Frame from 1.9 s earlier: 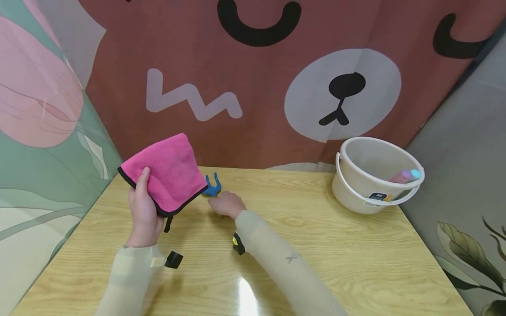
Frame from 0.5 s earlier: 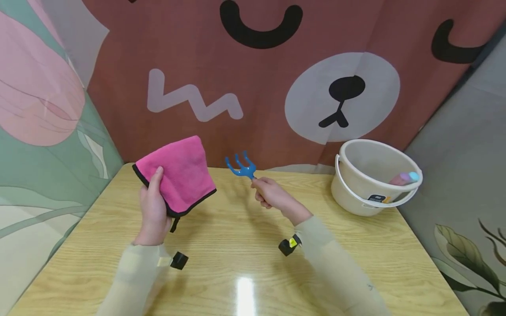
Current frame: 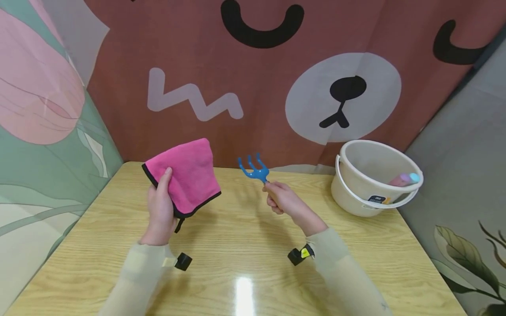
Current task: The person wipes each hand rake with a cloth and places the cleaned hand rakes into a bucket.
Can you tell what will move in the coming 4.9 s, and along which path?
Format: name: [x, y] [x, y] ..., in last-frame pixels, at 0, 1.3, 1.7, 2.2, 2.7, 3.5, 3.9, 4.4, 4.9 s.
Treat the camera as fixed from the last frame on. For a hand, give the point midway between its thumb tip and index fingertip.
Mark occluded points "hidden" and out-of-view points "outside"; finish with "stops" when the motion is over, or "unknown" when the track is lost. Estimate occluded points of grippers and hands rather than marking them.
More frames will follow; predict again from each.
pink cloth with black trim: [187, 176] [239, 165] [241, 165] [249, 172] [250, 174] [238, 167] [241, 170] [247, 175] [244, 171]
blue hand rake with wooden handle: [263, 179] [260, 187] [260, 188] hidden hidden [256, 191] [261, 193] [266, 195] [262, 194]
left hand: [173, 167] [245, 173] [249, 180] [258, 188] [259, 191] [243, 181] [249, 187] stops
right hand: [265, 188] [262, 197] [261, 195] [266, 193] [264, 192] [258, 200] stops

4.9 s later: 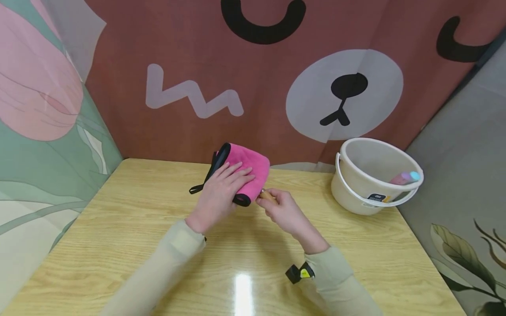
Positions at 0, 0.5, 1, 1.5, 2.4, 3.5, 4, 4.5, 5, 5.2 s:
pink cloth with black trim: [244, 169] [236, 161] [243, 169] [247, 172] [231, 179] [219, 176] [232, 188] [242, 195] [248, 199] [245, 199]
left hand: [251, 186] [238, 173] [245, 183] [249, 188] [227, 182] [213, 169] [227, 174] [239, 184] [246, 188] [239, 184]

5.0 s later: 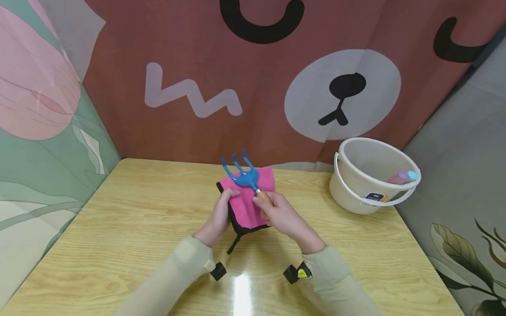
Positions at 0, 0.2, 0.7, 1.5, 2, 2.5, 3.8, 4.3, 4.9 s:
pink cloth with black trim: [247, 198] [244, 199] [234, 192] [212, 171] [219, 177] [226, 177] [240, 187] [215, 170] [228, 173]
blue hand rake with wooden handle: [255, 187] [253, 187] [251, 189] [248, 198] [249, 199] [249, 194] [252, 191] [252, 198] [251, 192]
left hand: [245, 188] [238, 184] [226, 177] [203, 161] [213, 172] [218, 169] [233, 179] [210, 168] [220, 181]
right hand: [259, 205] [259, 206] [257, 209] [256, 218] [256, 220] [255, 215] [257, 212] [258, 219] [257, 214]

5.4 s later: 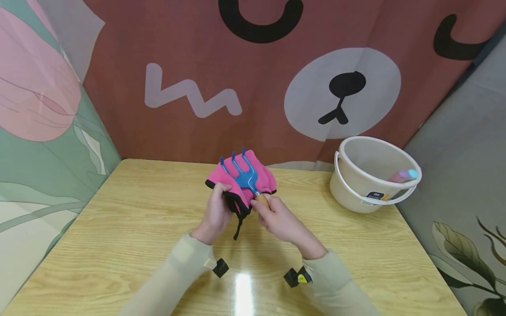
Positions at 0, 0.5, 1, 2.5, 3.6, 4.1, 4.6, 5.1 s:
pink cloth with black trim: [241, 181] [243, 183] [222, 173] [178, 193] [163, 209] [155, 204] [155, 200] [157, 200]
blue hand rake with wooden handle: [253, 188] [253, 186] [249, 194] [295, 182] [374, 156] [386, 153] [378, 159] [361, 167]
left hand: [236, 185] [239, 187] [220, 178] [168, 186] [151, 203] [138, 192] [136, 186] [139, 185]
right hand: [258, 209] [258, 207] [254, 214] [299, 197] [382, 165] [397, 157] [388, 162] [370, 167]

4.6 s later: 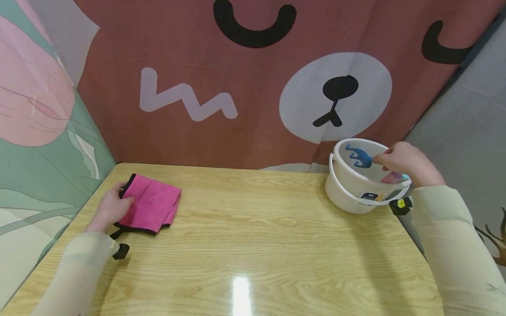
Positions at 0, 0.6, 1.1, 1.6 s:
blue hand rake with wooden handle: [371, 161] [355, 168] hidden hidden
right hand: [381, 163] [364, 168] unknown

